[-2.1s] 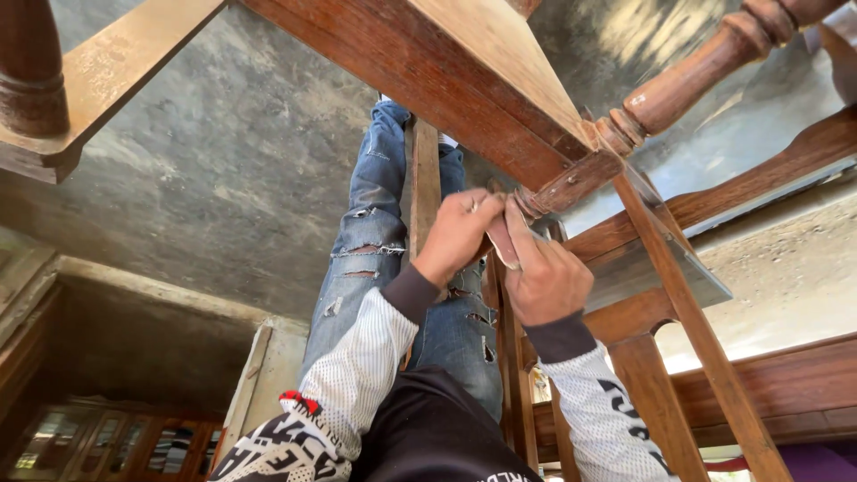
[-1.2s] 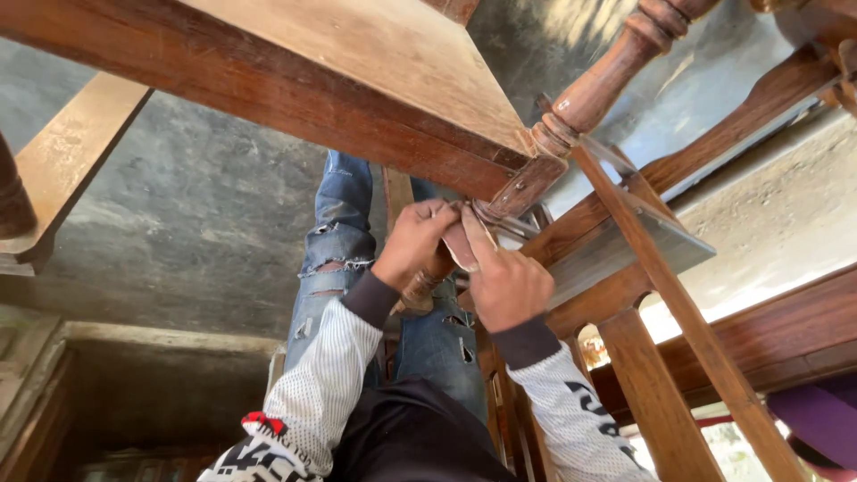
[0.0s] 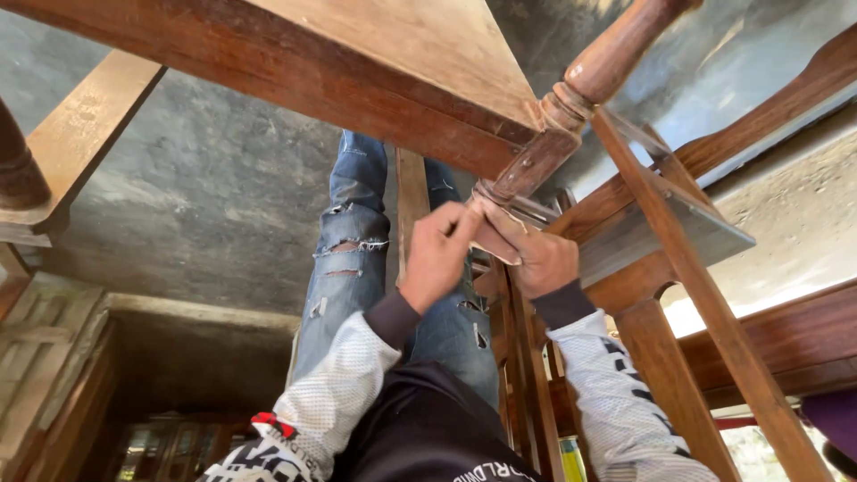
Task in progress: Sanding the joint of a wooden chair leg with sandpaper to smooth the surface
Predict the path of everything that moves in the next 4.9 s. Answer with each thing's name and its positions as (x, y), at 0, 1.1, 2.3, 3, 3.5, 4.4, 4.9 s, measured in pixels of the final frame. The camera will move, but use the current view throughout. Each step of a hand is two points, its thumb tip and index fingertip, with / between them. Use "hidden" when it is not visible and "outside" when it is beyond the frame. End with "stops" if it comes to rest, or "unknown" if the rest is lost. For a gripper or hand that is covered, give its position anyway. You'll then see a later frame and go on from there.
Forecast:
folded reddish-brown sandpaper: (493, 237) (509, 244) (458, 215) (460, 204) (457, 195) (452, 209) (456, 208)
left hand: (475, 212)/(469, 242) (502, 227)/(497, 258) (465, 176)/(470, 192) (464, 174)/(466, 185) (458, 177)/(461, 188) (458, 172)/(462, 185) (457, 165)/(454, 183)
right hand: (496, 246)/(485, 208) (512, 235)/(493, 216) (487, 218)/(469, 183) (482, 210)/(475, 171) (476, 205)/(467, 164) (470, 212)/(451, 166) (484, 217)/(460, 175)

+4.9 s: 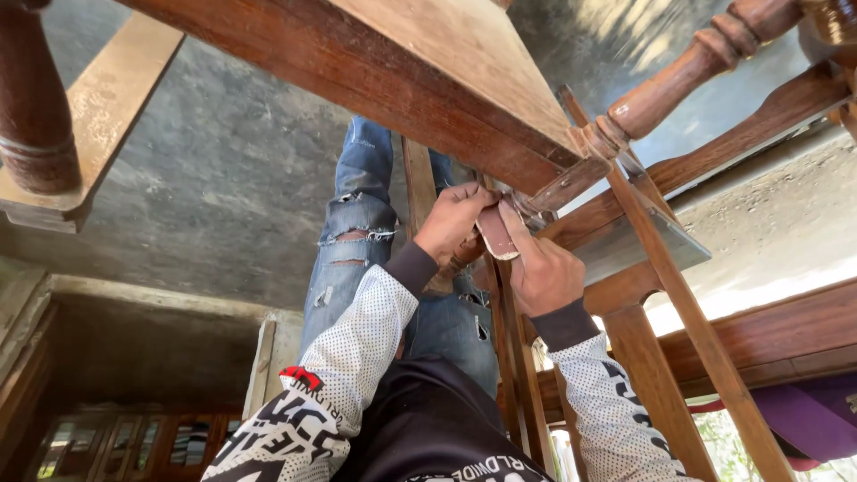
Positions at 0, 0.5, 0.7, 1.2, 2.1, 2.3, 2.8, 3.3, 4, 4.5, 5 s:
folded reddish-brown sandpaper: (495, 232) (488, 219) (497, 223) (490, 219) (503, 228) (497, 220) (544, 285) (549, 260) (552, 247) (519, 246) (516, 229)
left hand: (495, 190)/(491, 206) (484, 186)/(483, 203) (486, 188)/(482, 205) (479, 178)/(483, 196) (494, 190)/(487, 209) (492, 184)/(497, 196) (524, 248)/(526, 281) (529, 258)/(526, 253) (534, 251)/(531, 213) (514, 207)/(506, 218) (507, 192)/(497, 207)
right hand: (524, 243)/(506, 205) (513, 243)/(500, 202) (520, 244)/(504, 200) (519, 238)/(500, 203) (530, 249)/(511, 205) (530, 233)/(513, 195) (567, 289)/(554, 269) (549, 274)/(547, 266) (542, 265)/(561, 269) (531, 248)/(532, 246) (550, 225)/(537, 220)

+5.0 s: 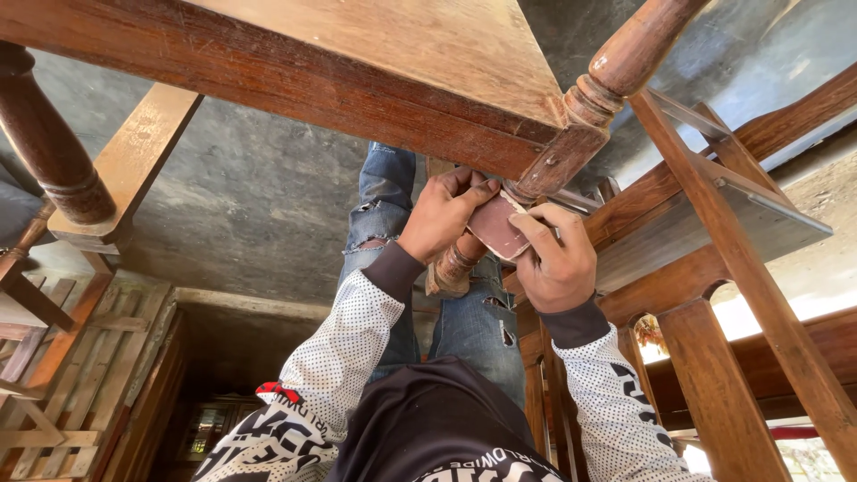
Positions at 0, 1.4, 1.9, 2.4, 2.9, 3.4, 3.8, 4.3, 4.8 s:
folded reddish-brown sandpaper: (498, 225) (485, 222) (482, 212) (506, 226) (479, 209) (485, 216) (509, 221) (517, 230) (512, 221)
left hand: (492, 186)/(484, 203) (483, 176)/(485, 169) (487, 170)/(491, 195) (491, 171)/(493, 197) (477, 174)/(481, 184) (493, 166)/(494, 186) (496, 168)/(486, 174) (504, 179)/(497, 203) (496, 175)/(498, 202)
right hand: (526, 219)/(510, 216) (511, 226)/(498, 207) (516, 216)/(498, 198) (540, 228)/(517, 211) (513, 212)/(502, 199) (517, 219)/(503, 202) (543, 224)/(520, 203) (552, 213)/(529, 230) (547, 208)/(519, 227)

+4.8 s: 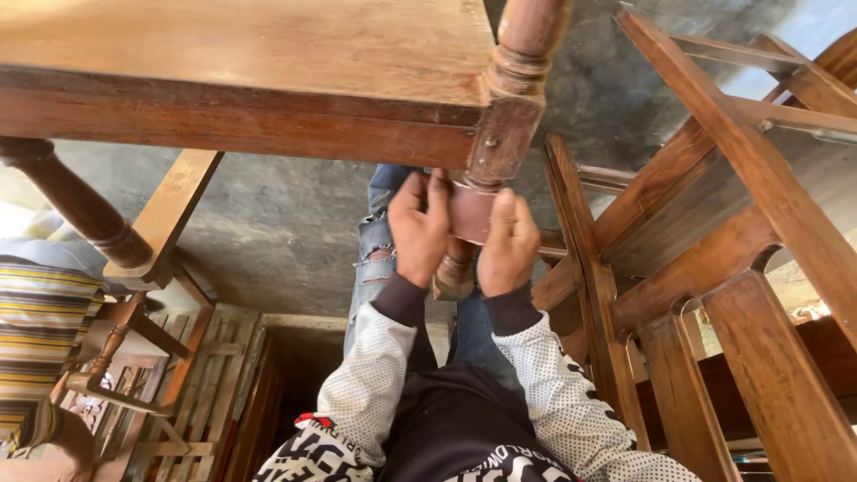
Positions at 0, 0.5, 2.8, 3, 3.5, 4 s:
folded reddish-brown sandpaper: (470, 214) (498, 215) (592, 172) (508, 198) (483, 279) (493, 238)
left hand: (441, 172)/(451, 198) (486, 205)/(488, 228) outside (368, 459)/(408, 460) (465, 269)/(460, 257) (477, 231)/(474, 220)
right hand: (504, 196)/(485, 220) (498, 175)/(488, 182) (578, 198)/(600, 179) (517, 236)/(547, 191) (506, 277)/(521, 240) (500, 232)/(510, 226)

